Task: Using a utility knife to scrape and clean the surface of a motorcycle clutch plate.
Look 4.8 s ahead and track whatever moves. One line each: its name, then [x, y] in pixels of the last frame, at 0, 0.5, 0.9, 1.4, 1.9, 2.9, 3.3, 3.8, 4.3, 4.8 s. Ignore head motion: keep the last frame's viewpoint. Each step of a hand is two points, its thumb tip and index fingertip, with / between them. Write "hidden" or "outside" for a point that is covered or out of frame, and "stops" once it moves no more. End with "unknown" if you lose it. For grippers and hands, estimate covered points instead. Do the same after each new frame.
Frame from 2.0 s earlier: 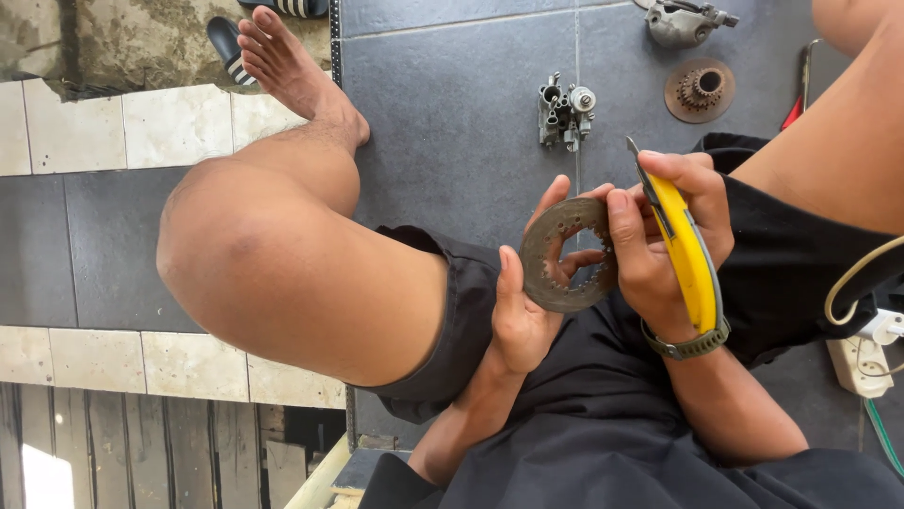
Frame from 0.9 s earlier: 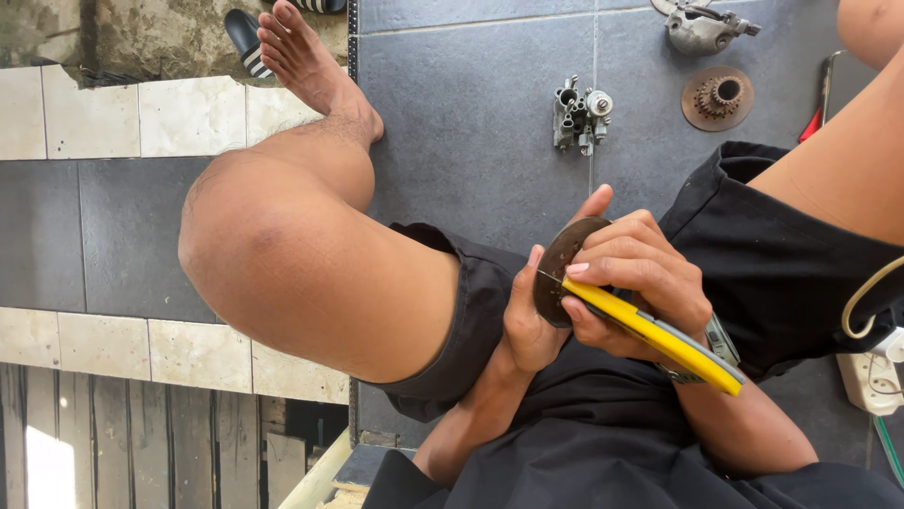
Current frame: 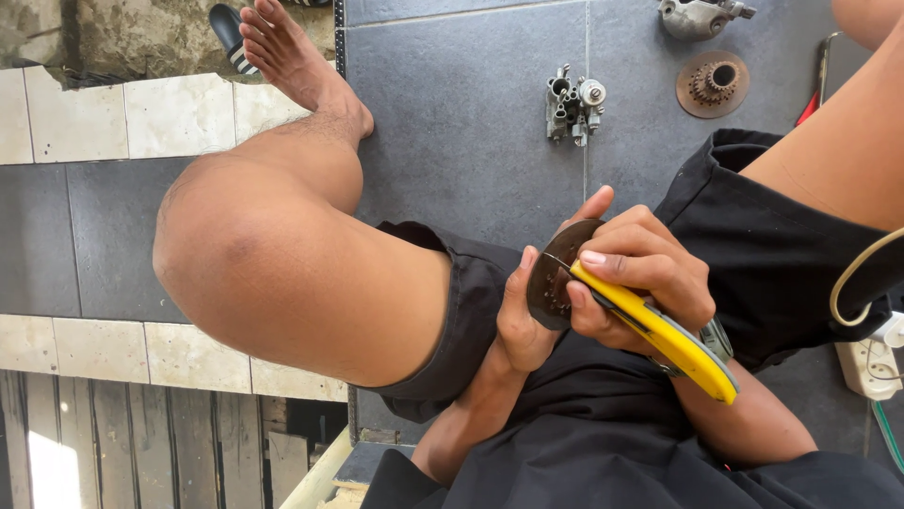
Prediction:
right hand: [566, 282]/[589, 266] [570, 271]/[600, 265] [568, 276]/[597, 271] [566, 277]/[591, 271] [567, 277]/[592, 272] [575, 262]/[607, 259] [571, 267]/[603, 263] [571, 270]/[603, 266] [577, 265]/[609, 260] [576, 264]/[609, 258]

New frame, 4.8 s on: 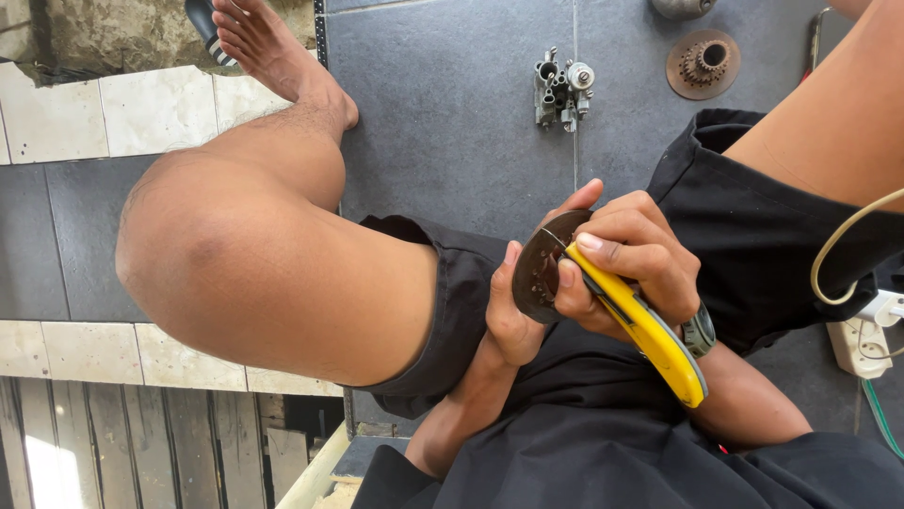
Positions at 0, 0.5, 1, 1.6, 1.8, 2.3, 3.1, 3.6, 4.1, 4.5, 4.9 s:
yellow utility knife: [636, 318] [634, 316] [638, 305] [628, 291] [665, 263] [709, 276] [665, 285] [654, 282] [648, 287] [647, 288] [669, 277]
left hand: [516, 247]/[585, 193] [517, 247]/[585, 192] [517, 241]/[593, 195] [512, 229]/[594, 195] [503, 227]/[583, 190] [500, 230]/[579, 176] [512, 230]/[586, 187] [514, 231]/[588, 190] [518, 236]/[590, 195] [521, 237]/[590, 197] [520, 234]/[595, 191]
right hand: [561, 257]/[593, 251] [560, 255]/[591, 252] [567, 244]/[602, 241] [569, 242]/[571, 231] [635, 186]/[647, 170] [670, 236]/[655, 185] [561, 264]/[575, 243] [570, 243]/[597, 228] [565, 246]/[590, 233] [564, 247]/[593, 233] [597, 235]/[624, 218]

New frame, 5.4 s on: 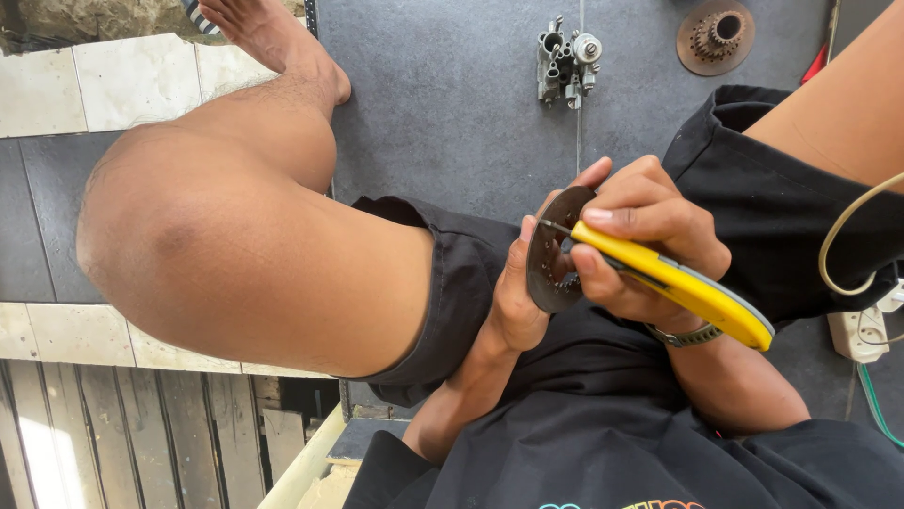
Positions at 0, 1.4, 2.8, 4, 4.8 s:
yellow utility knife: [668, 276] [679, 285] [726, 275] [689, 278] [674, 306]
left hand: [530, 223]/[599, 168] [537, 228]/[604, 177] [521, 224]/[598, 216] [542, 214]/[621, 178] [579, 243]/[622, 177]
right hand: [572, 248]/[599, 225] [583, 233]/[613, 223] [648, 232]/[705, 196] [590, 239]/[618, 210] [570, 260]/[594, 242]

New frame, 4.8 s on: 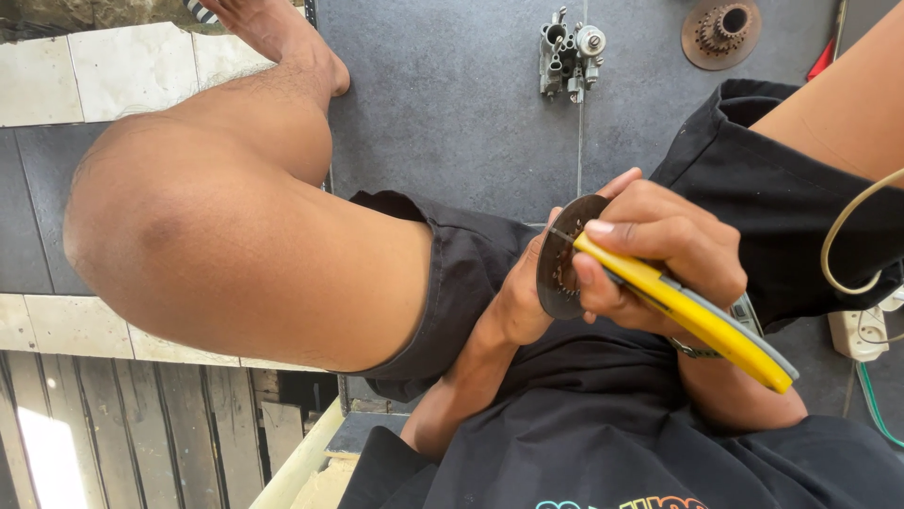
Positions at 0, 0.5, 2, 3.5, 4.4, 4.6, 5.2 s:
yellow utility knife: [677, 304] [702, 287] [714, 311] [672, 321] [729, 289] [726, 284] [709, 231]
left hand: [581, 239]/[625, 173] [571, 249]/[608, 237] [546, 228]/[626, 179] [545, 249]/[581, 283] [554, 231]/[596, 163] [546, 228]/[598, 164] [529, 224]/[585, 169]
right hand: [571, 256]/[596, 239] [594, 252]/[631, 226] [610, 283]/[649, 251] [575, 270]/[616, 247] [636, 272]/[659, 229] [643, 269]/[665, 225] [643, 164]/[679, 132]

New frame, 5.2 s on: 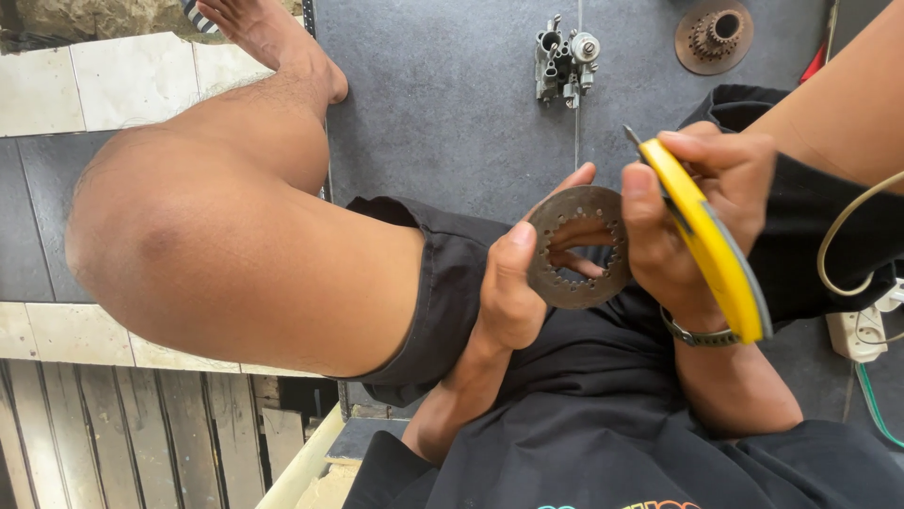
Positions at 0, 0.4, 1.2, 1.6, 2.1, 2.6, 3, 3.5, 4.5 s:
round metal clutch plate: [579, 247] [584, 238] [605, 233] [603, 232] [600, 229] [600, 239] [579, 252] [572, 252] [557, 253]
yellow utility knife: [703, 233] [686, 220] [734, 185] [736, 188] [738, 189] [741, 204] [739, 287] [755, 296] [802, 267]
left hand: [526, 228]/[581, 173] [549, 214]/[584, 190] [596, 303]/[562, 162] [588, 296]/[559, 157] [577, 309]/[547, 148] [621, 324]/[547, 150] [592, 322]/[581, 164] [585, 325]/[590, 171] [530, 303]/[597, 167]
right hand: [638, 168]/[673, 136] [610, 166]/[652, 132] [647, 153]/[674, 116] [650, 162]/[672, 119] [653, 164]/[681, 117] [658, 170]/[689, 124] [635, 267]/[677, 224] [634, 269]/[663, 234] [692, 240]/[721, 207]

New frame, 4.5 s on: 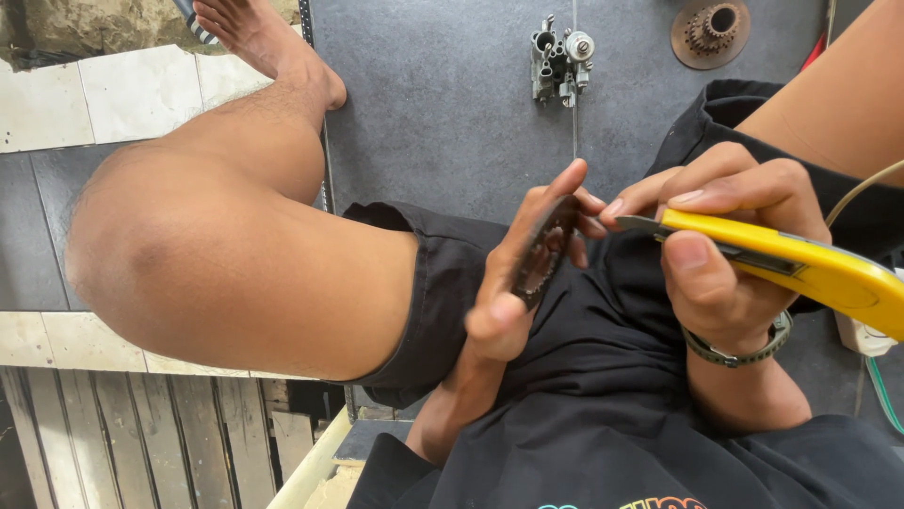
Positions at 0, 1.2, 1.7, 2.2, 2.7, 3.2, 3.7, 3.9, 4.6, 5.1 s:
yellow utility knife: [784, 262] [715, 277] [700, 298] [683, 296] [632, 305] [634, 297] [635, 292] [637, 296] [619, 302] [614, 301]
left hand: [517, 304]/[583, 167] [451, 247]/[572, 175] [454, 245]/[573, 175] [454, 252]/[576, 212] [454, 248]/[584, 192] [447, 244]/[587, 184] [451, 244]/[588, 182] [457, 255]/[578, 208] [456, 253]/[584, 212] [455, 262]/[565, 258]
right hand: [676, 237]/[703, 204] [617, 244]/[652, 214] [608, 254]/[658, 238] [583, 284]/[607, 239] [542, 281]/[557, 252] [547, 272]/[566, 243] [544, 274]/[560, 240] [547, 275]/[566, 244] [540, 276]/[562, 253] [530, 275]/[557, 253]

